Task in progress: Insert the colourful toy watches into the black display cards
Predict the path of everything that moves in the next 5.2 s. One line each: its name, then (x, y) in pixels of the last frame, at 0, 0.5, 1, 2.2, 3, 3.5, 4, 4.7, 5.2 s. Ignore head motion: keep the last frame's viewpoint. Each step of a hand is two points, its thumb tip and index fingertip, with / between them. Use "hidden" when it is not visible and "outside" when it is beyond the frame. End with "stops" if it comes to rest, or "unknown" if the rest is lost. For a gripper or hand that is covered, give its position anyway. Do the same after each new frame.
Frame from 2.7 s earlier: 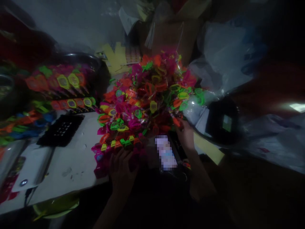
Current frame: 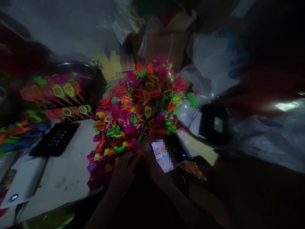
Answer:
orange toy watch: hidden hidden hidden (159, 134) (139, 192) (76, 210) (92, 197) (96, 195) (101, 193)
left hand: (132, 165)/(140, 154) (138, 165)/(140, 154) (138, 164)/(140, 154) (111, 177)/(107, 162) (134, 200)/(137, 204) (97, 207)/(98, 196) (105, 192)/(105, 194) (106, 193)/(104, 184) (102, 197)/(104, 199)

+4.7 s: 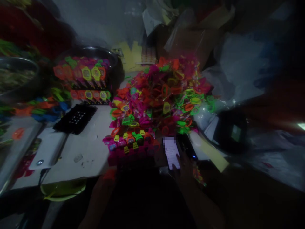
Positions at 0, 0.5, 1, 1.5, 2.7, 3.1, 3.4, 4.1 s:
orange toy watch: (110, 174) (113, 174) (113, 171) (114, 172) (114, 171) (115, 171) (116, 172) (115, 170)
pink toy watch: hidden hidden hidden hidden (187, 131) (160, 163) (135, 168) (127, 167)
left hand: (119, 174)/(116, 167) (114, 177)/(115, 180) (115, 176)/(115, 178) (117, 175)/(114, 169) (118, 175)/(115, 168) (121, 175)/(119, 169) stops
right hand: (173, 165)/(176, 155) (171, 165)/(173, 156) (173, 149)/(173, 142) (169, 155)/(168, 147) (185, 133)/(186, 133) (150, 168)/(157, 156) (132, 181)/(136, 158) (130, 179)/(125, 160)

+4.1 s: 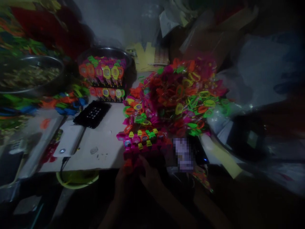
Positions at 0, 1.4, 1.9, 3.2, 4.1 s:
right hand: (141, 175)/(137, 156) (153, 169)/(152, 156) (176, 150)/(177, 141) (186, 142)/(185, 143) (144, 172)/(141, 172)

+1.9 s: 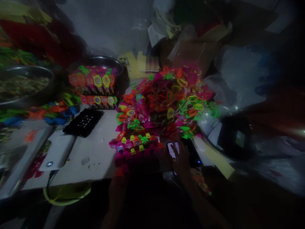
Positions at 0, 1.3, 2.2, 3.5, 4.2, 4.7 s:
orange toy watch: hidden hidden (142, 178) (132, 173) stops
left hand: (126, 174)/(125, 174) (123, 175)/(123, 178) (124, 177)/(123, 179) (130, 178)/(127, 171) (133, 173)/(126, 167) (128, 166)/(126, 165)
right hand: (170, 154)/(171, 145) (178, 147)/(178, 147) (139, 180)/(135, 181) (141, 180)/(135, 173) (172, 156)/(173, 148) (177, 136)/(177, 131)

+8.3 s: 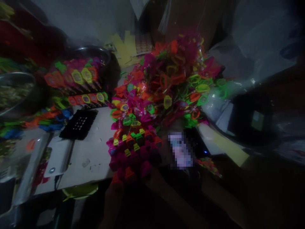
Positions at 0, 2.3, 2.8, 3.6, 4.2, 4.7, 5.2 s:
pink toy watch: (146, 169) (131, 167) hidden hidden hidden hidden hidden
pink toy watch: hidden hidden hidden hidden (205, 128) (176, 154) (156, 179)
left hand: (120, 176)/(119, 173) (133, 177)/(135, 168) (136, 175)/(136, 165) (138, 166)/(136, 152) (139, 167)/(137, 152) (139, 166)/(137, 152) (136, 170)/(136, 154)

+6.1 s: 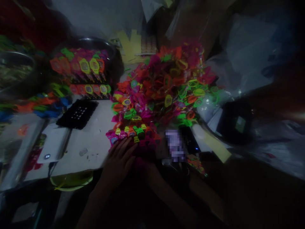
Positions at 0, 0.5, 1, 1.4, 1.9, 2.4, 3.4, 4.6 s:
green toy watch: hidden hidden hidden (190, 122) (170, 177) (156, 169) (143, 155) (143, 157)
left hand: (133, 156)/(137, 144) (137, 160)/(137, 144) (136, 159)/(137, 142) (135, 156)/(136, 141) (150, 180)/(160, 167) (149, 186)/(151, 177) (138, 165)/(137, 157) (139, 160)/(141, 151)
right hand: (135, 167)/(135, 159) (154, 160)/(153, 153) (186, 132)/(187, 126) (192, 122)/(192, 119) (173, 172)/(170, 169) (153, 183)/(151, 174) (137, 160)/(138, 156) (188, 123)/(182, 120)

